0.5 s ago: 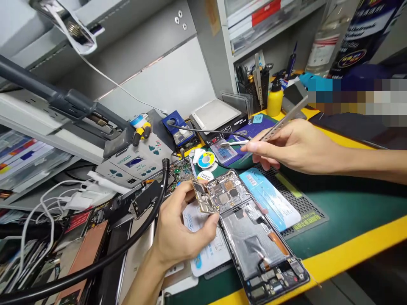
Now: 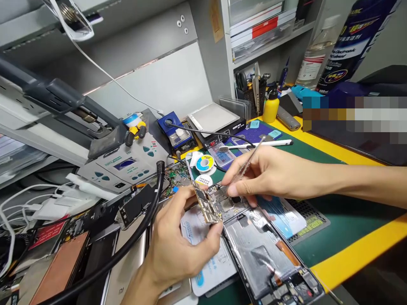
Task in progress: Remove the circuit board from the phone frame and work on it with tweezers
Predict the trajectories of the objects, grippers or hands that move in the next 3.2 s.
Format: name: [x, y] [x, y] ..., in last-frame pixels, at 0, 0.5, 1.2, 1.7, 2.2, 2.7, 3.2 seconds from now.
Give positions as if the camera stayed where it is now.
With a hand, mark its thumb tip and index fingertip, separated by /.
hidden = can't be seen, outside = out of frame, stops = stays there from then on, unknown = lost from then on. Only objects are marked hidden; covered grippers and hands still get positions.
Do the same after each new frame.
metal tweezers: [245, 166] [254, 174] [254, 174] [262, 181] [280, 213] [277, 220] [268, 184]
right hand: [225, 195]/[226, 193] [231, 200]/[228, 196] [230, 200]/[230, 200] [233, 204]/[229, 204] [248, 220]/[235, 221] [249, 225]/[235, 222] [235, 207]/[231, 200]

